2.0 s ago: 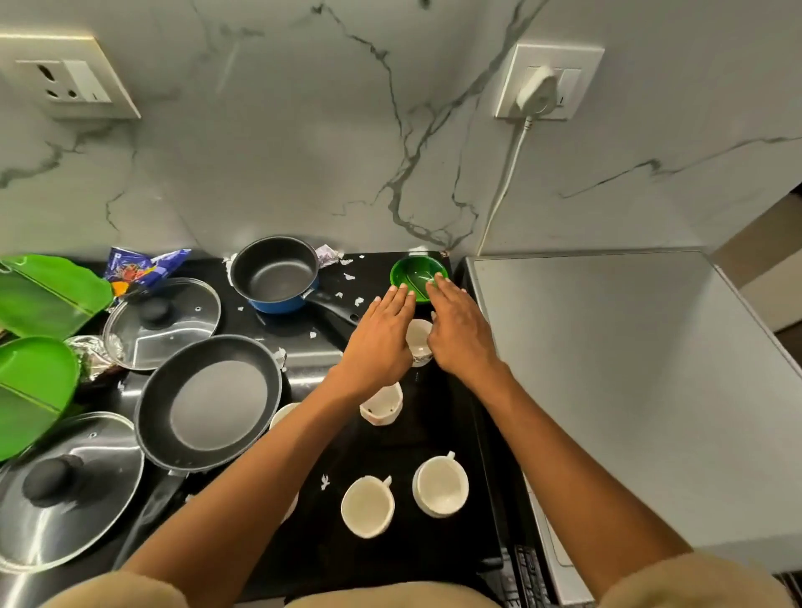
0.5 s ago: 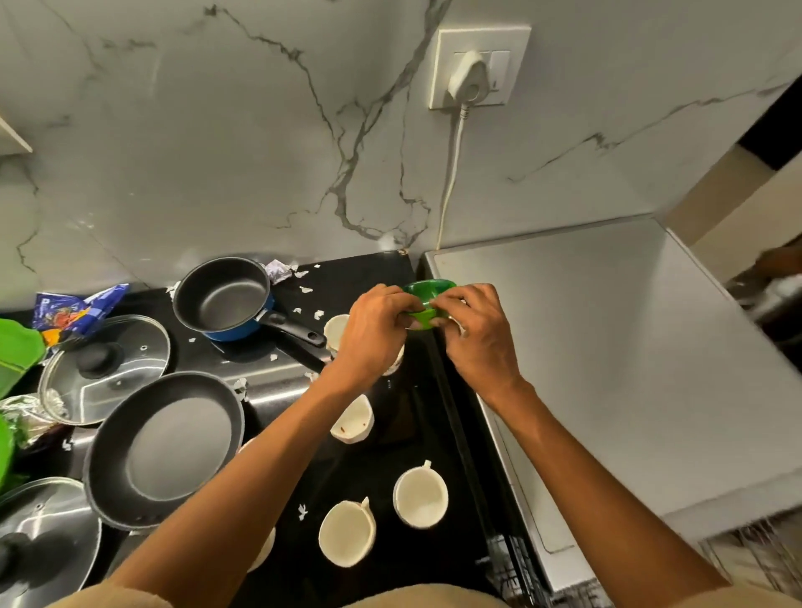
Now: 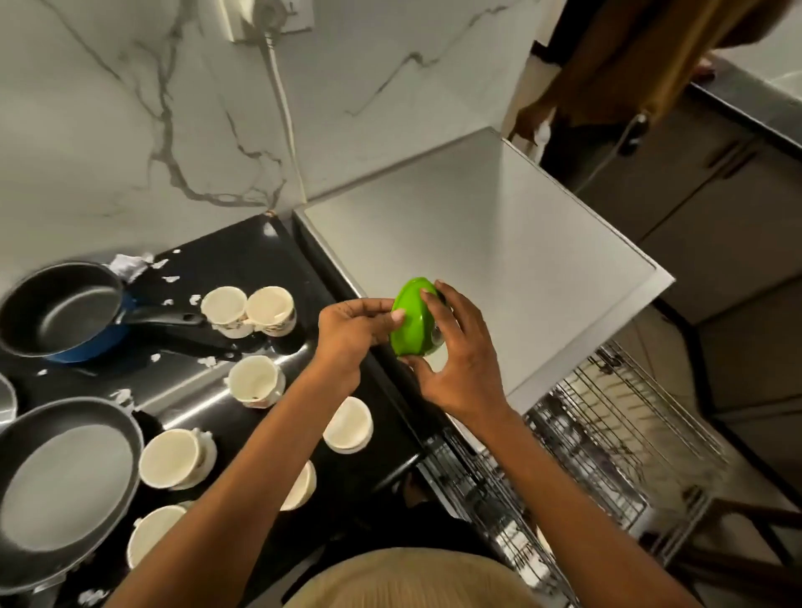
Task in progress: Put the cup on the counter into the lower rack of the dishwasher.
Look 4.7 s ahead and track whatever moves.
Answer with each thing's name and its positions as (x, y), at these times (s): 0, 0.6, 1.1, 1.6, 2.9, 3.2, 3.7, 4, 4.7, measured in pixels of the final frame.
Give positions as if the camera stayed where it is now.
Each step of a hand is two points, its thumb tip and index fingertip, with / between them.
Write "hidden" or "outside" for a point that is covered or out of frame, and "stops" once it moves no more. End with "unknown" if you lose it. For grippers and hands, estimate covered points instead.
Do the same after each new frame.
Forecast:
small green bowl: (416, 317) (557, 429) (575, 477) (524, 479) (506, 474) (512, 480) stops
left hand: (405, 315)/(399, 308) (537, 422)/(536, 413) (580, 539)/(555, 508) (523, 548)/(512, 491) (512, 551)/(508, 489) (516, 546)/(510, 486) (521, 530)/(505, 465) (485, 524)/(459, 466) (314, 444)/(276, 379)
right hand: (405, 358)/(430, 291) (543, 470)/(574, 402) (571, 515)/(577, 454) (536, 511)/(520, 458) (520, 508)/(511, 454) (529, 523)/(522, 470) (533, 528)/(510, 466) (491, 515)/(470, 458) (323, 431)/(304, 373)

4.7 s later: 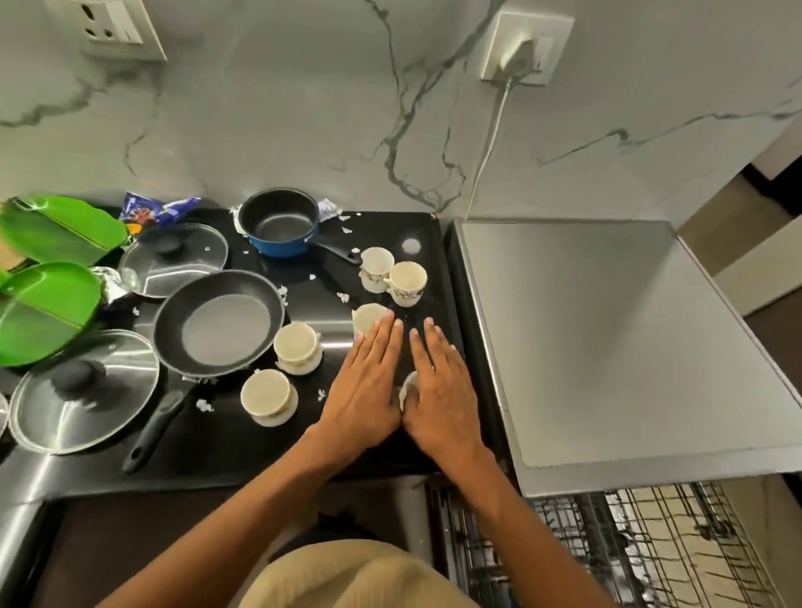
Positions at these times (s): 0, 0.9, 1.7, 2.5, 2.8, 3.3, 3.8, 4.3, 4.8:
white cup with pink and orange print: (370, 318) (370, 318) (410, 331) (592, 509) (629, 574) (607, 574) (555, 528) (524, 510) (519, 504)
left hand: (400, 384)/(399, 319) (379, 362)/(374, 299) (407, 345)/(407, 299) (596, 544)/(591, 480) (662, 605)/(625, 570) (605, 598)/(582, 581) (517, 598)/(523, 536) stops
right hand: (408, 383)/(418, 328) (395, 338)/(400, 300) (414, 330)/(420, 342) (639, 521)/(635, 510) outside/(663, 560) (598, 601)/(618, 552) (564, 561)/(566, 503) (521, 508)/(540, 498) (522, 498)/(529, 490)

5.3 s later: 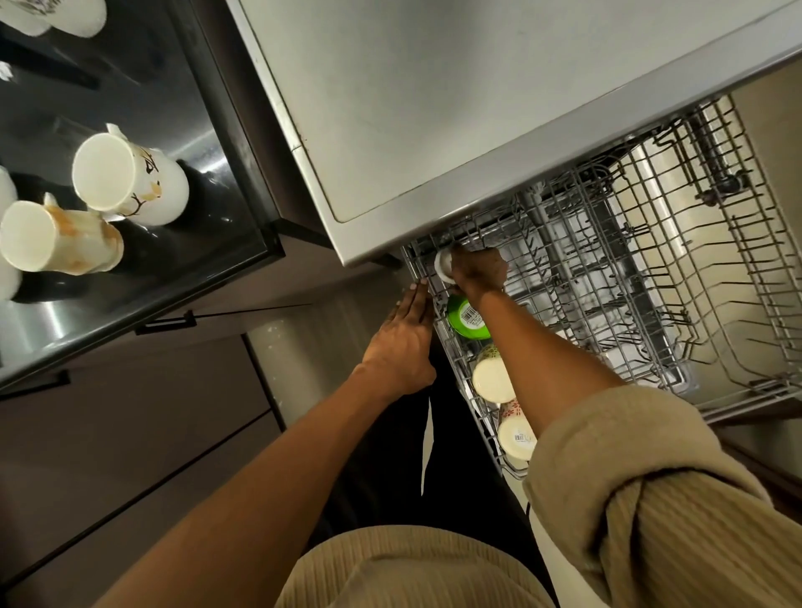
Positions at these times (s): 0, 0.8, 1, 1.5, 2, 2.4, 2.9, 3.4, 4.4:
white cup with dark branch pattern: (129, 178) (129, 178) (129, 178) (129, 178) (129, 178) (129, 178) (178, 193) (345, 311) (597, 440)
left hand: (428, 359)/(429, 287) (429, 359)/(429, 288) (430, 362)/(432, 294) (395, 384)/(374, 317) (242, 370)/(165, 297) (134, 291)/(37, 205) (156, 283)/(93, 195) (328, 372)/(317, 290) (589, 439)/(567, 421)
right hand: (449, 245)/(458, 272) (454, 278)/(456, 267) (457, 325)/(460, 283) (393, 383)/(381, 316) (238, 350)/(188, 277) (148, 257)/(85, 170) (168, 231)/(171, 210) (339, 368)/(346, 339) (582, 470)/(640, 440)

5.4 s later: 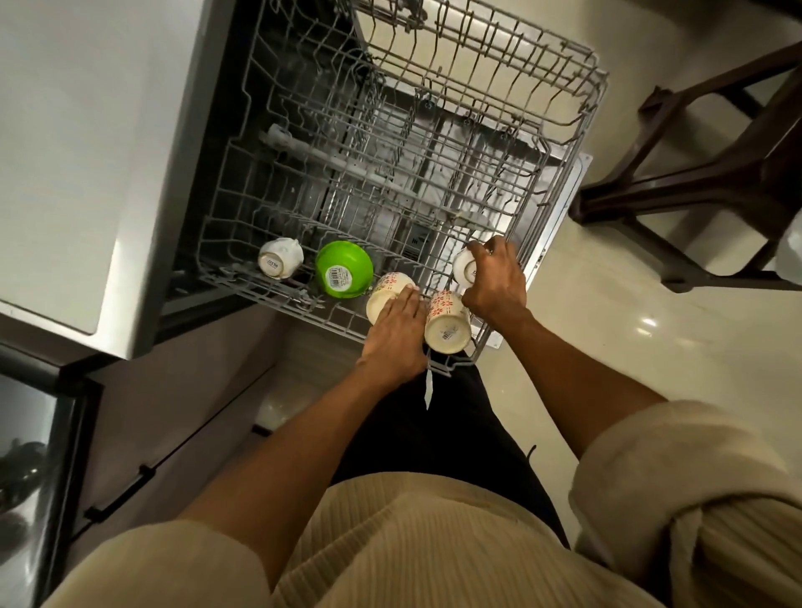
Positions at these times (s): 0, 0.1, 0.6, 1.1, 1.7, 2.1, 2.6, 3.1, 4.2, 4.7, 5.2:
left hand: (424, 343)/(421, 293) (422, 344)/(421, 294) (422, 341)/(422, 294) (421, 340)/(422, 295) (422, 343)/(423, 294) (423, 344)/(421, 297) (424, 342)/(420, 296) (426, 338)/(420, 295) (387, 346)/(361, 289) (199, 477)/(140, 439) (12, 585)/outside
right hand: (465, 298)/(474, 243) (464, 297)/(473, 243) (467, 292)/(475, 243) (472, 290)/(474, 245) (458, 280)/(472, 238) (457, 282)/(473, 239) (465, 288)/(472, 241) (464, 292)/(476, 242) (379, 335)/(376, 265) (199, 463)/(127, 415) outside

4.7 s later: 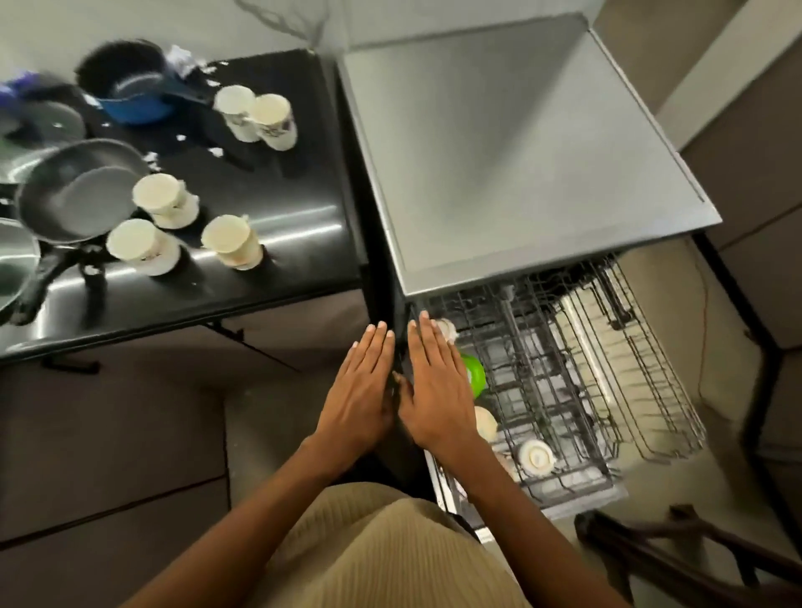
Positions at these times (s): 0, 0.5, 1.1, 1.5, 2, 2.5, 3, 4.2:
cream cup with orange pattern: (232, 242) (232, 242) (237, 251) (276, 267) (415, 344) (528, 428) (535, 424) (522, 419)
left hand: (396, 378)/(389, 331) (233, 309)/(208, 250) (224, 272)/(208, 228) (277, 277)/(261, 248) (406, 325)/(403, 336) (505, 424)/(493, 434) (491, 457)/(488, 420) (476, 462)/(483, 421)
right hand: (401, 372)/(416, 319) (248, 290)/(247, 242) (243, 271)/(237, 246) (269, 290)/(281, 253) (394, 360)/(427, 325) (512, 436)/(544, 421) (530, 424)/(558, 416) (509, 429)/(540, 413)

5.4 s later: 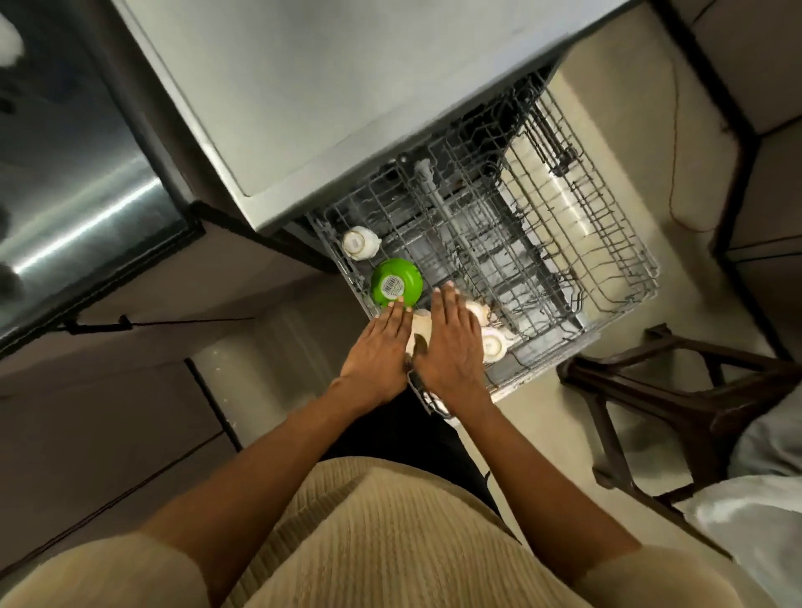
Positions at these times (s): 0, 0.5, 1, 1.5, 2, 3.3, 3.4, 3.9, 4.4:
white cup with dark and yellow pattern: outside outside outside outside outside (446, 299) (450, 297) (449, 289) (452, 286)
left hand: (407, 351)/(408, 303) (273, 346)/(224, 294) outside outside outside (400, 350)/(394, 330) (405, 353)/(399, 317) (399, 353)/(405, 309) (400, 352)/(405, 307)
right hand: (417, 336)/(441, 289) (257, 336)/(243, 271) outside outside outside (429, 316)/(463, 284) (433, 311)/(467, 283) (428, 301)/(461, 280) (430, 299)/(469, 274)

